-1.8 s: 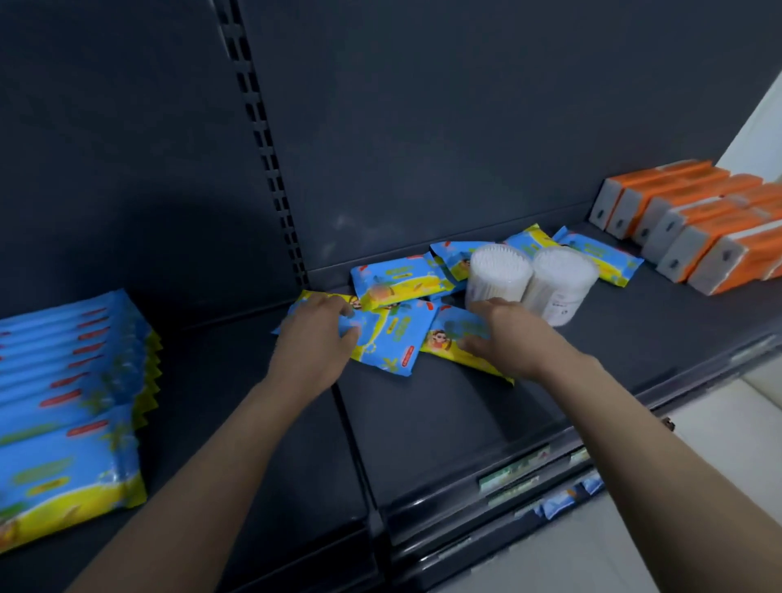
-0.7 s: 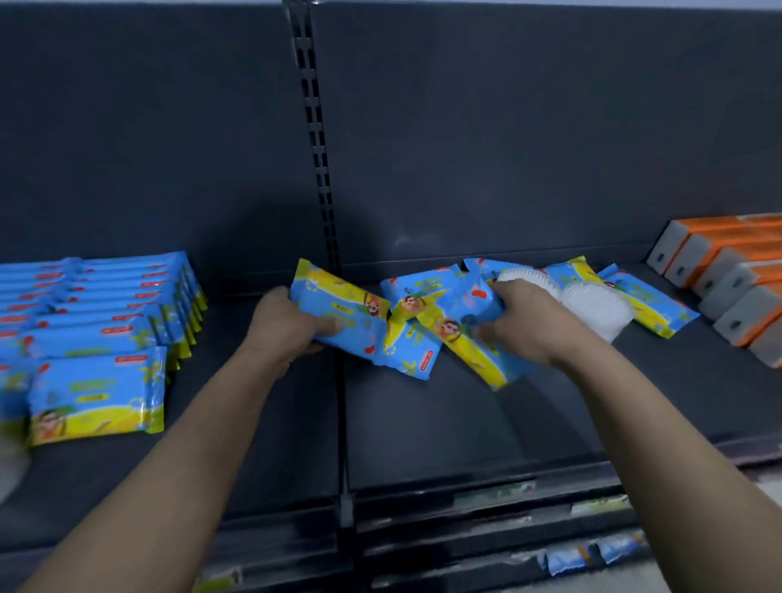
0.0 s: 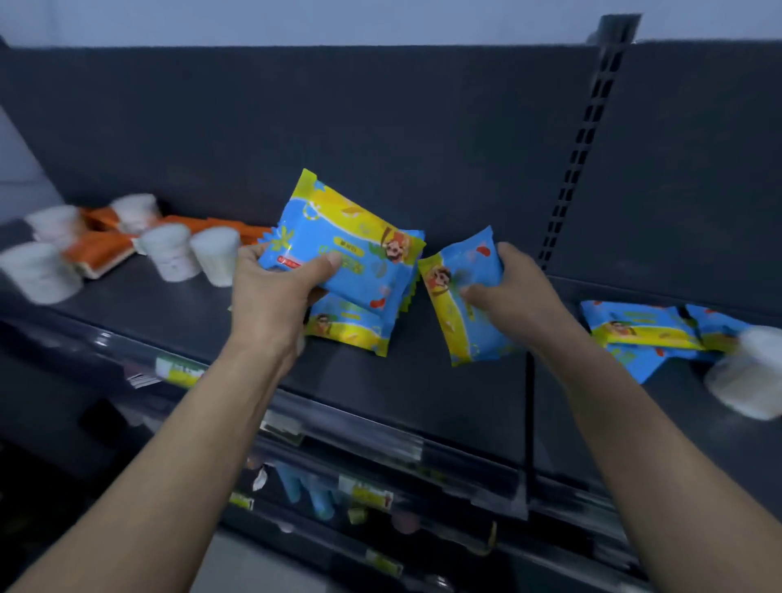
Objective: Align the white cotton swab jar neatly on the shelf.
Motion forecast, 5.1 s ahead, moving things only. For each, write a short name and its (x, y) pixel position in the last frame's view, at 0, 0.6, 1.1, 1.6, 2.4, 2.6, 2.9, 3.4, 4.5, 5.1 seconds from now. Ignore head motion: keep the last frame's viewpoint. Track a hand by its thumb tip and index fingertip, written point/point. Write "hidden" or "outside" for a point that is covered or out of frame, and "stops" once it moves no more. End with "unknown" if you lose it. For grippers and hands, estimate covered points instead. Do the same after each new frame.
blue and yellow wet wipes pack: (346, 247) (168, 231) (266, 284) (257, 292) (275, 279) (279, 279) (278, 281) (272, 290) stops
blue and yellow wet wipes pack: (468, 297) (348, 290) (358, 304) (358, 314) (353, 308) (353, 308) (353, 309) (359, 332) stops
left hand: (340, 256)/(300, 245) (176, 218)/(162, 205) (268, 287)/(277, 267) (274, 301)/(299, 268) (283, 302)/(299, 259) (286, 301)/(302, 257) (287, 300)/(301, 257) (302, 229)/(315, 220) (657, 314)/(671, 299) (657, 335)/(631, 290)
right hand: (462, 281)/(471, 267) (337, 284)/(341, 258) (342, 298)/(337, 275) (334, 292)/(345, 270) (332, 287)/(346, 261) (342, 281)/(348, 262) (346, 283)/(348, 263) (361, 263)/(373, 252) outside outside/(773, 300)

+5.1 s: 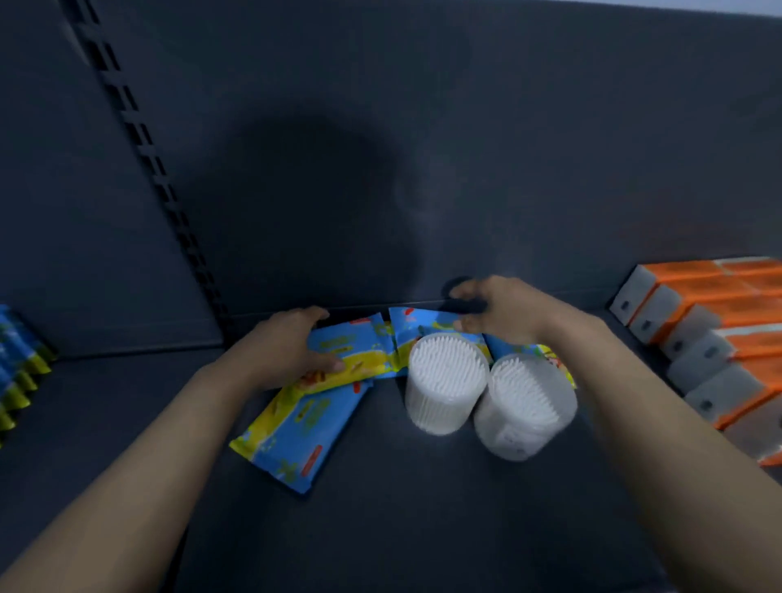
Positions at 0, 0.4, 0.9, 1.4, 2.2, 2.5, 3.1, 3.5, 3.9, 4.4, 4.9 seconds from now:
blue and yellow wet wipes pack: (348, 352) (337, 358) (289, 324) outside outside outside outside outside outside outside outside
blue and yellow wet wipes pack: (431, 329) (426, 334) (409, 280) (4, 352) outside outside outside outside outside outside outside
left hand: (348, 365)/(328, 307) (340, 362)/(320, 339) (285, 335)/(251, 333) outside outside outside outside outside outside outside (323, 516)/(353, 466)
right hand: (455, 322)/(450, 287) (448, 358)/(450, 332) (418, 284)/(413, 256) outside/(29, 342) outside outside outside outside outside outside (501, 482)/(502, 421)

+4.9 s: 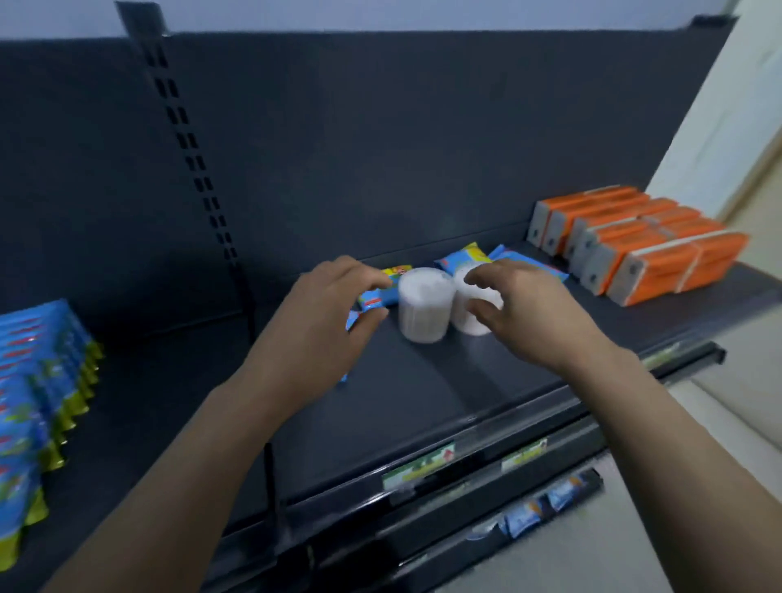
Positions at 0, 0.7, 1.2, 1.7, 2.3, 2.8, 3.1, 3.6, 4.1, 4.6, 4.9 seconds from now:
blue and yellow wet wipes pack: (464, 259) (464, 259) (474, 273) (470, 281) (402, 183) outside outside outside outside outside outside
blue and yellow wet wipes pack: (530, 262) (530, 262) (522, 276) (533, 261) (474, 177) (80, 330) outside outside outside outside outside
left hand: (381, 310)/(389, 288) (471, 245)/(473, 232) (483, 256)/(456, 258) (494, 273)/(465, 270) (407, 188)/(397, 174) outside outside outside outside outside outside
right hand: (469, 298)/(463, 273) (529, 254)/(525, 235) (511, 278)/(506, 249) (531, 244)/(526, 242) (476, 171)/(480, 156) (90, 316)/(95, 296) outside outside outside outside outside

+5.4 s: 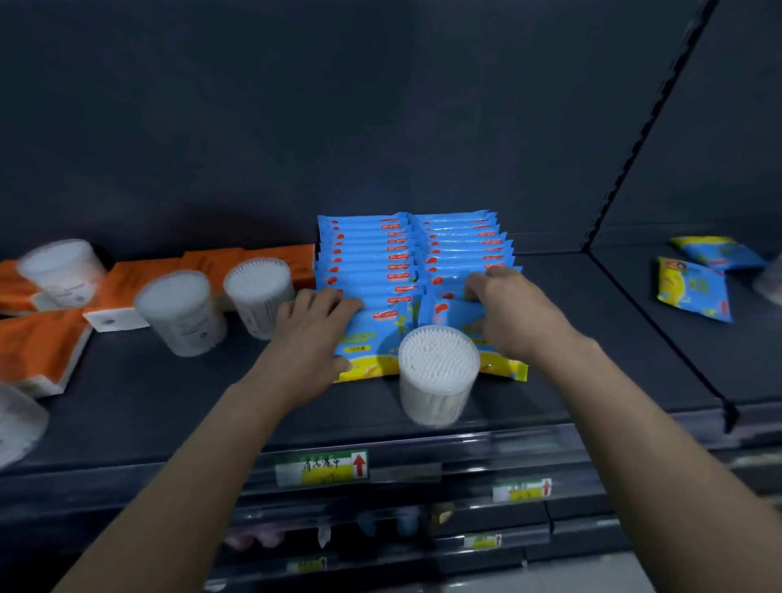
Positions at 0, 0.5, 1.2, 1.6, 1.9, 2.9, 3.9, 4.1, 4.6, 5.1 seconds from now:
blue and yellow wet wipes pack: (369, 342) (350, 345) stops
orange cotton tissue pack: (213, 265) (213, 265) (213, 265) (212, 266) (217, 270) (206, 262) (544, 133) outside outside outside
orange cotton tissue pack: (281, 260) (281, 260) (281, 260) (274, 260) (280, 267) (278, 256) (669, 157) outside outside outside
left hand: (347, 358)/(358, 298) (309, 330)/(315, 293) (110, 259)/(118, 237) (202, 268)/(187, 247) (208, 284)/(188, 254) (186, 259)/(185, 237) (561, 104)/(545, 65) outside outside outside
right hand: (485, 314)/(474, 293) (403, 277)/(402, 261) (257, 228)/(249, 213) (277, 254)/(285, 236) (290, 267)/(297, 257) (277, 257)/(279, 227) (682, 135)/(703, 125) outside outside outside

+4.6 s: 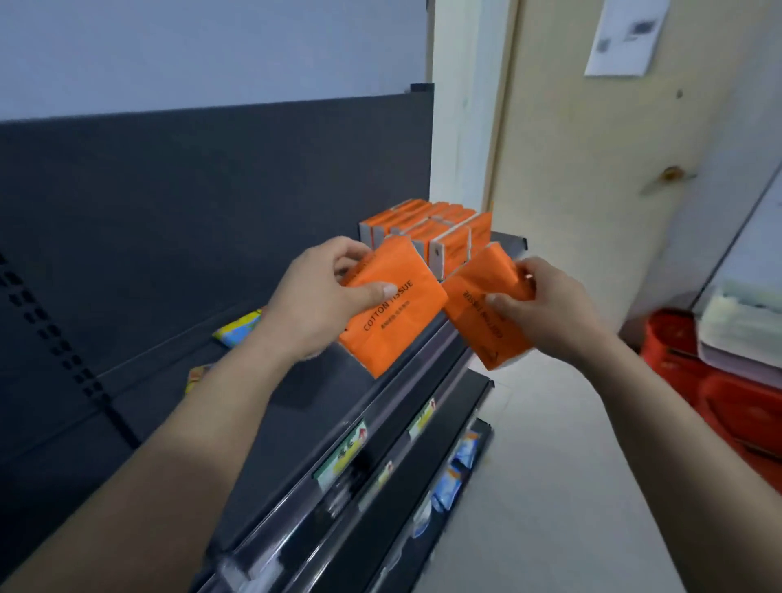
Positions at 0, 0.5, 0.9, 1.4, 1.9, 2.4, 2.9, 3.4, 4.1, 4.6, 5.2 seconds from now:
orange cotton tissue pack: (389, 306) (363, 232) (348, 222) (350, 240) (346, 250) (338, 244) (340, 237) (349, 234) stops
orange cotton tissue pack: (490, 306) (436, 222) (402, 194) (386, 186) (375, 192) (367, 245) (367, 247) stops
left hand: (398, 287)/(380, 255) (367, 211)/(356, 199) (348, 208)/(339, 197) (352, 231)/(344, 220) (335, 248)/(333, 235) (326, 244)/(328, 236) (348, 254)/(328, 237) (349, 228)/(336, 216) (244, 411)/(204, 413) unknown
right hand: (486, 291)/(501, 271) (434, 212)/(441, 196) (405, 191)/(402, 177) (386, 180)/(385, 170) (375, 191)/(372, 180) (364, 241)/(344, 229) (366, 233)/(352, 224) (374, 205)/(361, 200) (271, 311)/(234, 299) unknown

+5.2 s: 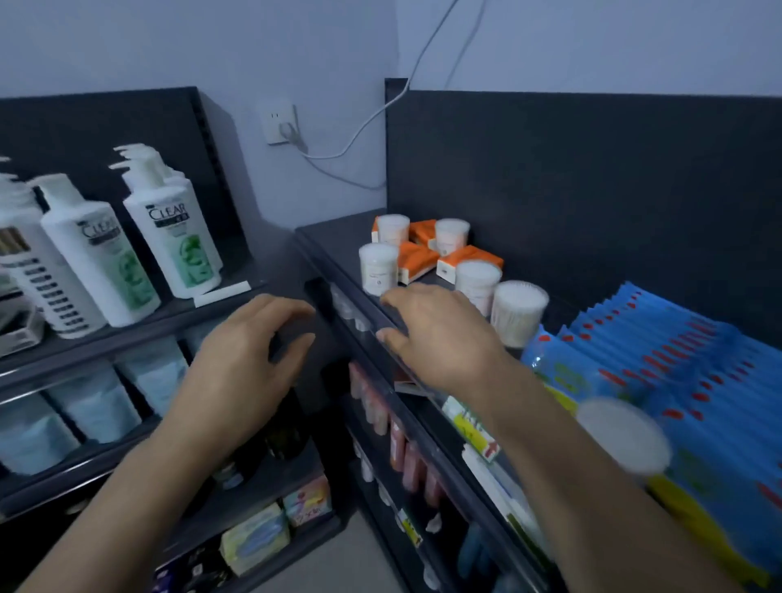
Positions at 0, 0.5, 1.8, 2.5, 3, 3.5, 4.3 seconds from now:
orange cotton tissue pack: (414, 260) (414, 260) (422, 256) (491, 195) (709, 280) hidden hidden
orange cotton tissue pack: (469, 260) (469, 260) (477, 261) (566, 202) outside hidden hidden
left hand: (310, 336)/(316, 311) (412, 248)/(421, 238) (417, 249)/(410, 238) (484, 174)/(484, 183) (699, 262)/(708, 255) unknown
right hand: (378, 322)/(385, 301) (464, 257)/(474, 248) (469, 253)/(493, 256) (562, 181)/(585, 193) outside unknown

